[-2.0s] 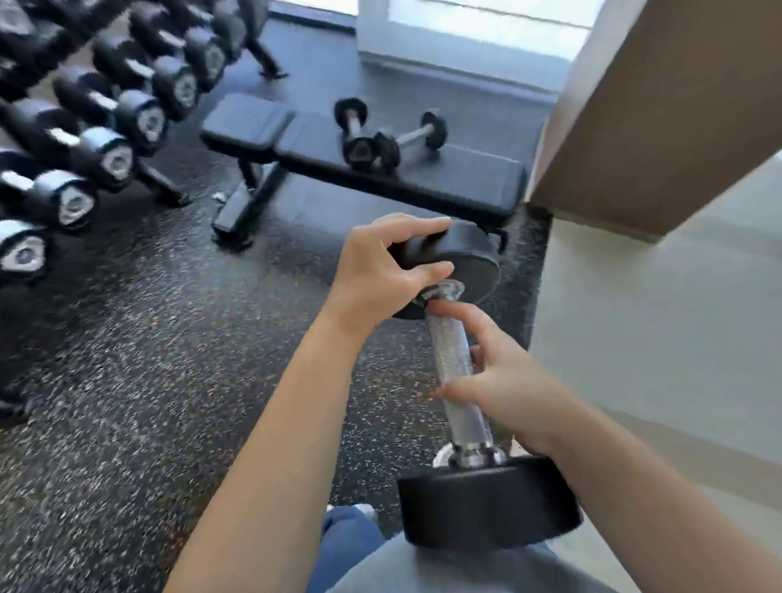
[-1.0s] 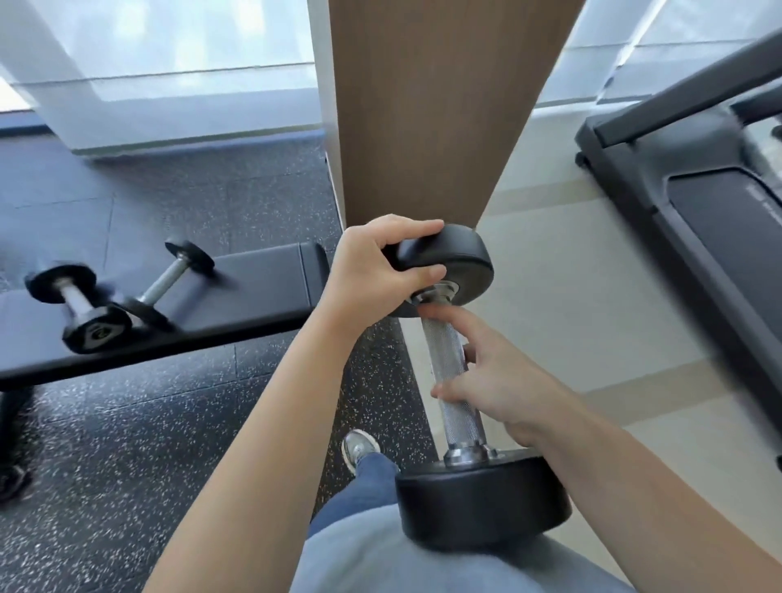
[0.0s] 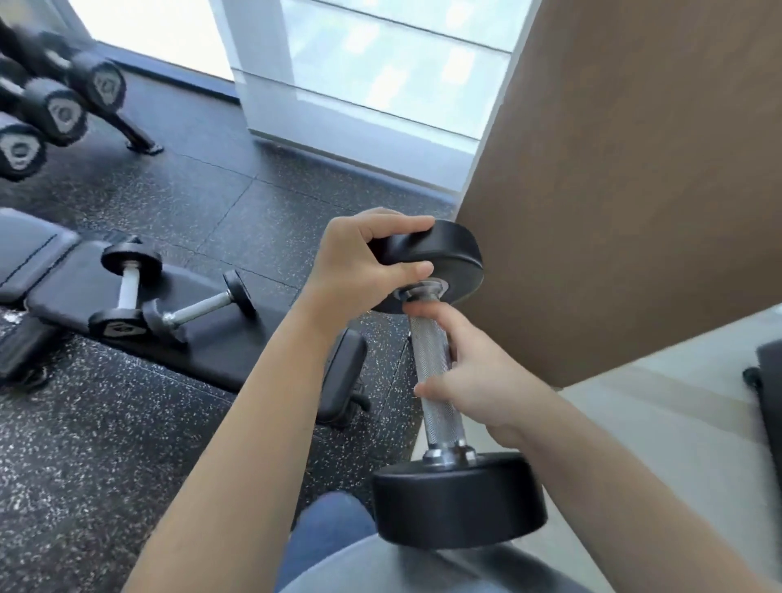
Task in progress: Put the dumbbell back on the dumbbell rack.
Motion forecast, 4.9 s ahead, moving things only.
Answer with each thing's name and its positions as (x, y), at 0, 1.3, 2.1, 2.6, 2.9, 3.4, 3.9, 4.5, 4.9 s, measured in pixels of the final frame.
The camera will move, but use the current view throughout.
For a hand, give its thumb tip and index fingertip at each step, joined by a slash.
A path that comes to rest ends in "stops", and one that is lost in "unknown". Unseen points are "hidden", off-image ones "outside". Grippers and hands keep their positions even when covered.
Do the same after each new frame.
black dumbbell marked 4: (434, 370) (338, 133) (336, 169) (290, 189) (236, 151) (155, 46) (203, 37) outside outside
left hand: (428, 266)/(429, 213) (284, 82)/(260, 49) (269, 130)/(240, 96) (215, 150)/(179, 116) (161, 120)/(120, 86) (69, 10)/outside outside outside outside
right hand: (420, 383)/(393, 302) (335, 151)/(280, 110) (330, 189)/(272, 162) (280, 211)/(218, 179) (229, 176)/(167, 145) (162, 71)/(86, 47) (211, 63)/(137, 28) (200, 11)/outside outside

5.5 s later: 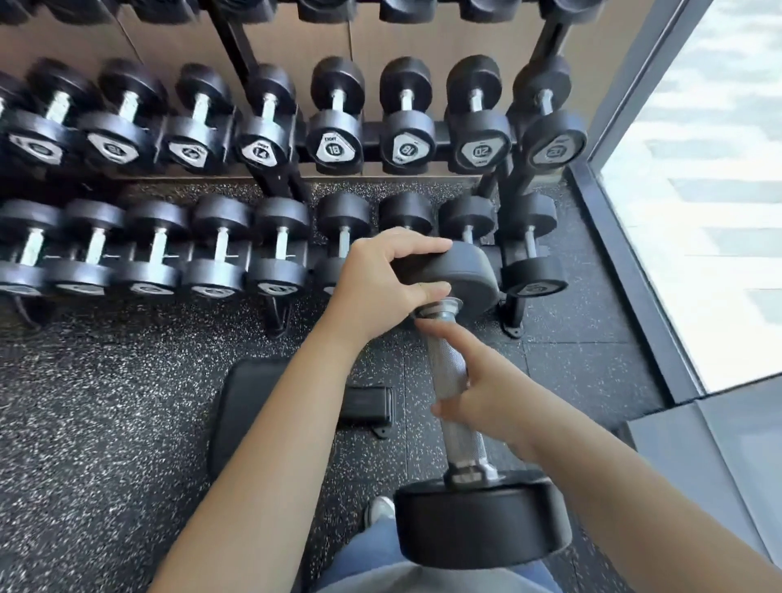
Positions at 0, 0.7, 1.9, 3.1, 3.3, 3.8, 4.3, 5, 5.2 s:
black dumbbell marked 4: (452, 390) (434, 158) (326, 37) outside outside outside outside outside outside
left hand: (447, 287)/(452, 240) (414, 97)/(411, 66) outside outside outside outside outside outside outside
right hand: (433, 401)/(407, 316) (425, 170)/(395, 127) (316, 44)/(313, 6) outside outside outside outside outside outside

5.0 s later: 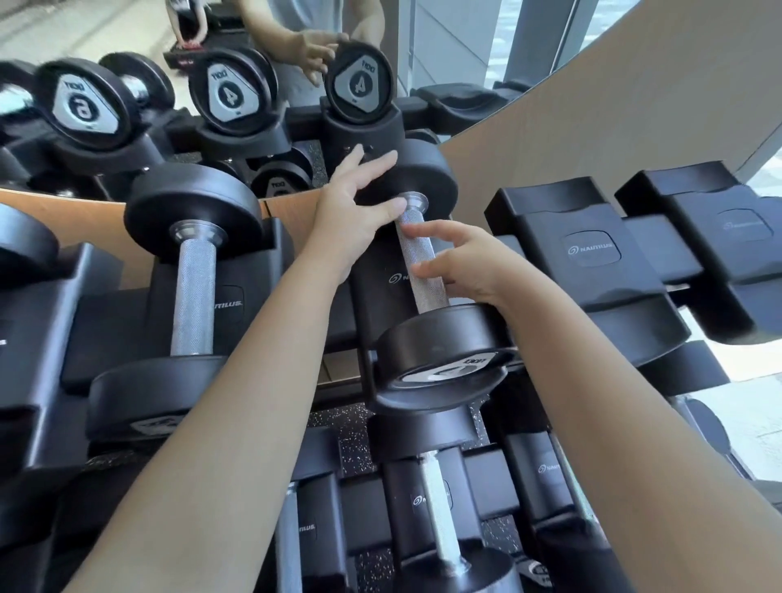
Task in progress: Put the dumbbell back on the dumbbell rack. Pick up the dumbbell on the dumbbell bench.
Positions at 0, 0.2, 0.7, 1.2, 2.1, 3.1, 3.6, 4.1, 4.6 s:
left hand: (403, 201)/(396, 152) (425, 298)/(425, 250) (441, 355)/(428, 303) (431, 354)/(421, 307) (402, 355)/(389, 315) (423, 360)/(394, 296) (441, 437)/(389, 359) outside/(418, 513) outside
right hand: (410, 270)/(395, 228) (426, 274)/(415, 251) (472, 339)/(468, 298) (475, 349)/(481, 305) (451, 351)/(463, 297) (464, 348)/(479, 302) (493, 409)/(515, 335) outside/(528, 534) outside

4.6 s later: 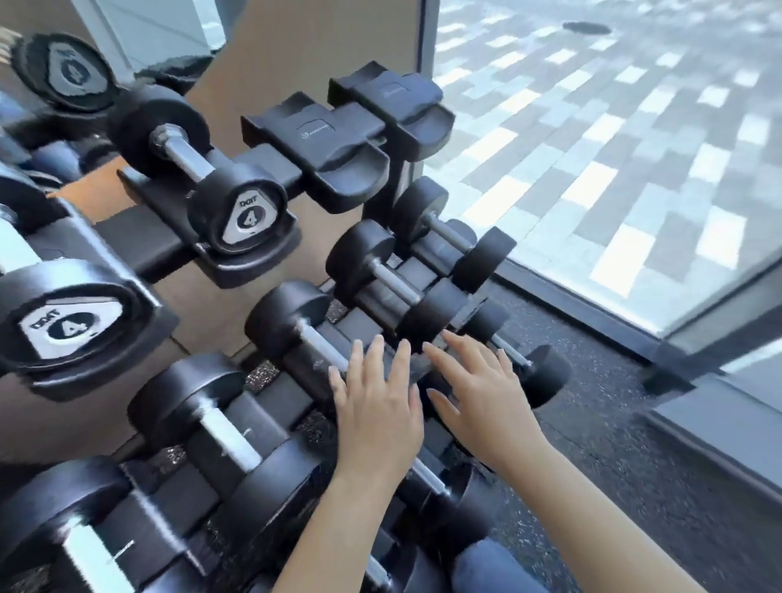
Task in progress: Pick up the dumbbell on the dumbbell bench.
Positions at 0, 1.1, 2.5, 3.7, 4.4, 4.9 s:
left hand: (411, 393)/(402, 348) (771, 476)/outside outside unknown
right hand: (429, 391)/(425, 342) outside outside unknown

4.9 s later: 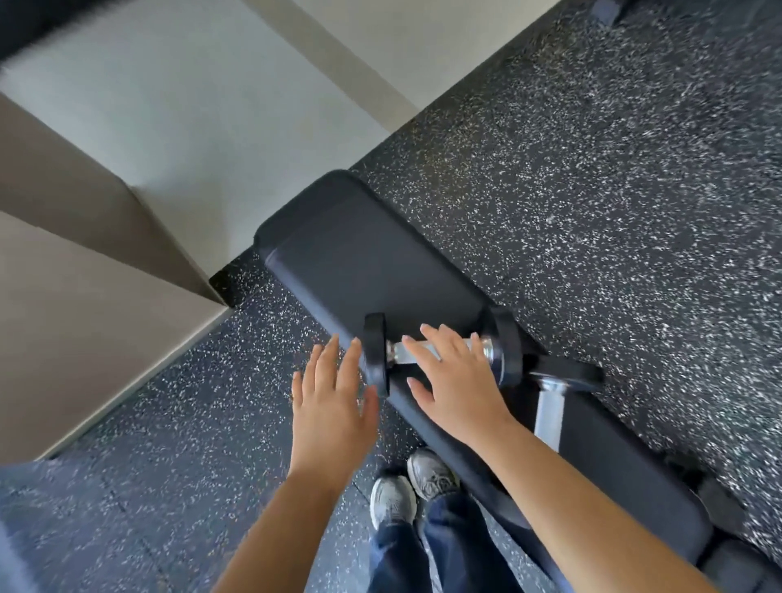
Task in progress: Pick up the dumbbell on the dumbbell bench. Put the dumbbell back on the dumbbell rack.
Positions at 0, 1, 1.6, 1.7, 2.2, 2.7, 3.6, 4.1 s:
small black dumbbell with thin heads: (440, 351) (437, 347) (420, 367) (405, 375) (286, 549) hidden hidden hidden
left hand: (367, 385)/(353, 340) (393, 355)/(384, 315) (371, 365)/(362, 328) (355, 376)/(341, 339) (173, 534)/(117, 495) unknown
right hand: (412, 380)/(409, 342) (416, 356)/(394, 327) (403, 382)/(379, 359) (389, 390)/(366, 366) (245, 568)/(208, 476) unknown

